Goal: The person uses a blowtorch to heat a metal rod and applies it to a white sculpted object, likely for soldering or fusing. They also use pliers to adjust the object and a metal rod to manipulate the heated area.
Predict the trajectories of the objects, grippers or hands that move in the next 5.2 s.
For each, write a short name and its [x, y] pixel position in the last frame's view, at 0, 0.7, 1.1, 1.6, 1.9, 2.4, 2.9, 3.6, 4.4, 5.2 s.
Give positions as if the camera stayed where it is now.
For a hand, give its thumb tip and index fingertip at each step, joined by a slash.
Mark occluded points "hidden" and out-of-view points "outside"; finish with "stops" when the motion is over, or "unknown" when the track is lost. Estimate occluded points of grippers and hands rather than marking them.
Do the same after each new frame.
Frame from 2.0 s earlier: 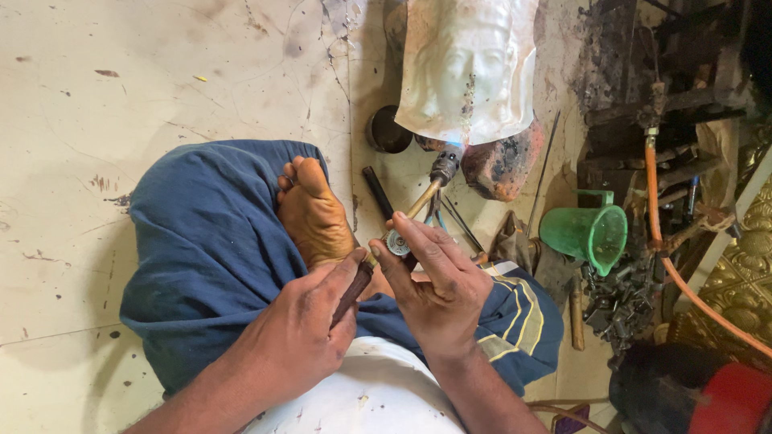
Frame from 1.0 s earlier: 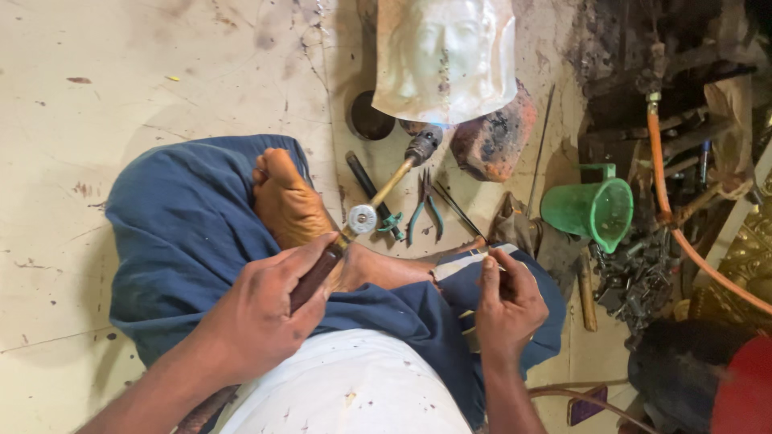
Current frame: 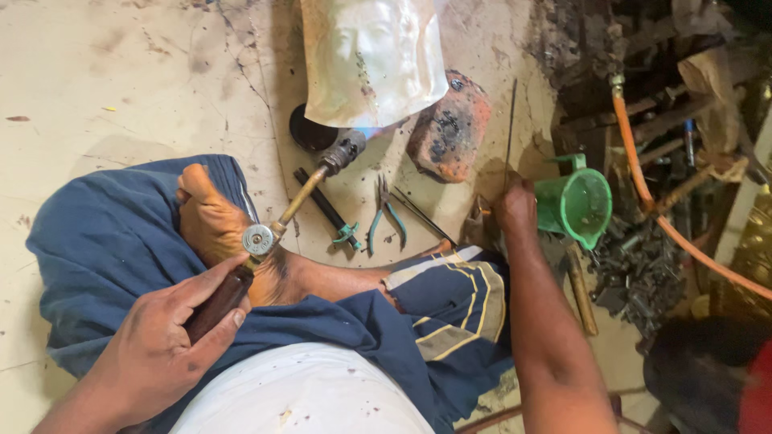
brass blowtorch with brown handle: [259, 240] [255, 228] [250, 223] [245, 226] [237, 230] [243, 231] [218, 231] [196, 224] stops
long thin metal rod: [508, 163] [529, 181] [545, 189] [481, 166] [512, 190] [363, 245] [339, 237] stops
steel tweezers: [425, 217] [425, 217] [425, 217] [425, 217] [425, 217] [425, 217] [432, 210] [316, 175] [329, 176] [317, 180]
left hand: [243, 318]/[240, 260] [231, 307]/[237, 243] [228, 299]/[230, 243] [223, 300]/[226, 246] [215, 304]/[216, 248] [224, 308]/[225, 250] [202, 310]/[206, 243] [178, 307]/[184, 246] [179, 305]/[184, 244] [179, 300]/[185, 242]
right hand: [502, 193]/[511, 172] [534, 193]/[539, 190] [615, 226]/[597, 207] [546, 175]/[524, 169] [580, 225]/[578, 224] [405, 278]/[407, 270] [438, 209]/[441, 206] [319, 174]/[317, 168] [340, 182]/[336, 182] [325, 189]/[325, 181]

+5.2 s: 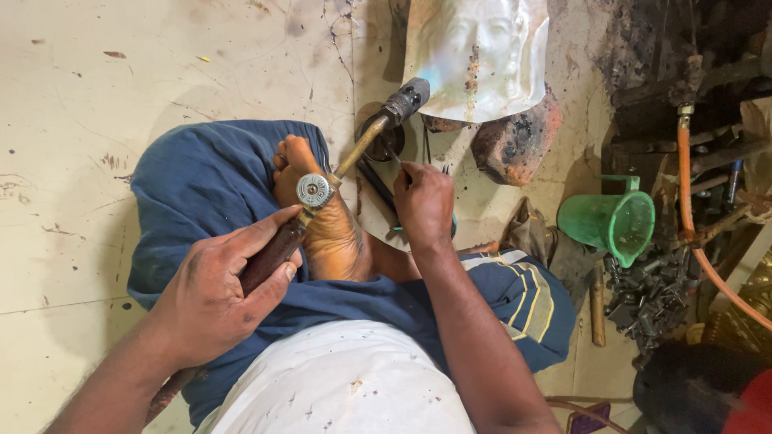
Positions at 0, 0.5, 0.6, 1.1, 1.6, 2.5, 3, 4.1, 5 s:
brass blowtorch with brown handle: [312, 190] [317, 197] [323, 201] [354, 217] [356, 213] [353, 210] [355, 211] [354, 213] [349, 210]
steel tweezers: [397, 162] [468, 182] [494, 161] [483, 152] [477, 154] [475, 147] [474, 144] [473, 156] [464, 163]
left hand: [292, 268]/[299, 209] [295, 272]/[302, 214] [301, 274]/[308, 216] [324, 284]/[333, 219] [326, 282]/[335, 220] [325, 279]/[334, 216] [330, 279]/[336, 215] [331, 280]/[334, 217] [322, 278]/[330, 217]
right hand: [404, 172]/[404, 163] [479, 200]/[478, 190] [508, 196]/[511, 185] [490, 185]/[498, 171] [478, 191]/[486, 177] [472, 183]/[481, 166] [472, 183]/[480, 165] [470, 198]/[480, 180] [461, 211]/[471, 195]

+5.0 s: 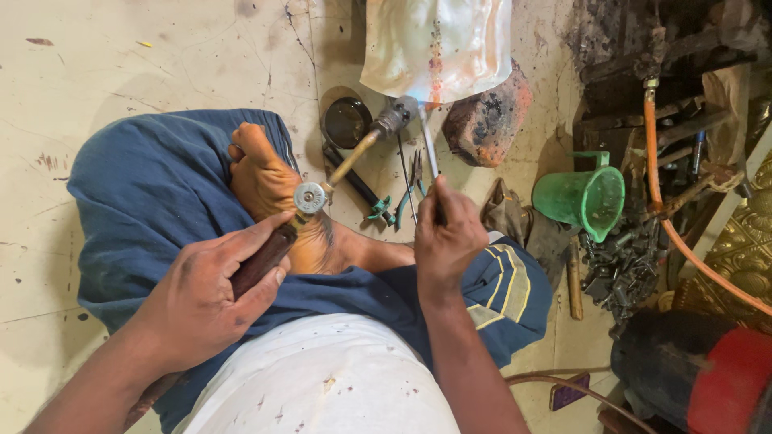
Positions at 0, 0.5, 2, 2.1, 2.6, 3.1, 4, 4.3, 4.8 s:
brass blowtorch with brown handle: [310, 199] [278, 186] [354, 199] [355, 195] [350, 193] [354, 190] [352, 191] [349, 191] [338, 185]
steel tweezers: [429, 146] [385, 151] [464, 198] stops
left hand: [284, 271]/[290, 207] [265, 267]/[261, 204] [311, 282]/[319, 208] [308, 282]/[320, 207] [306, 278]/[323, 205] [309, 277]/[323, 217] [308, 276]/[323, 208] [311, 276]/[315, 203] [307, 268]/[309, 207]
right hand: [430, 195]/[440, 178] [394, 191]/[404, 175] [333, 217]/[373, 166] [335, 208]/[368, 168] [329, 216]/[360, 165] [327, 219]/[366, 166] [325, 218]/[369, 163] [435, 204]/[453, 183] [414, 231]/[422, 223]

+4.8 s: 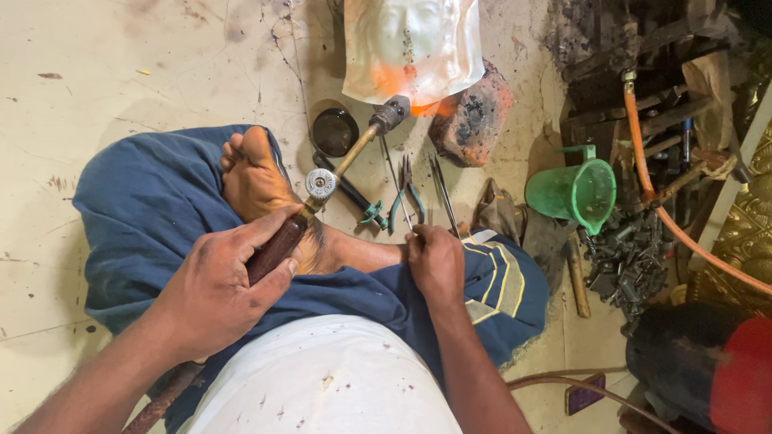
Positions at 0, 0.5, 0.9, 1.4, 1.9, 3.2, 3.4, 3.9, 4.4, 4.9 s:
long thin metal rod: [408, 219] [533, 229] [580, 171] [565, 159] [561, 150] [553, 143] stops
right hand: [409, 233]/[417, 225] [563, 272]/[562, 262] [612, 205]/[601, 195] [591, 179]/[581, 175] [589, 173]/[579, 166] stops

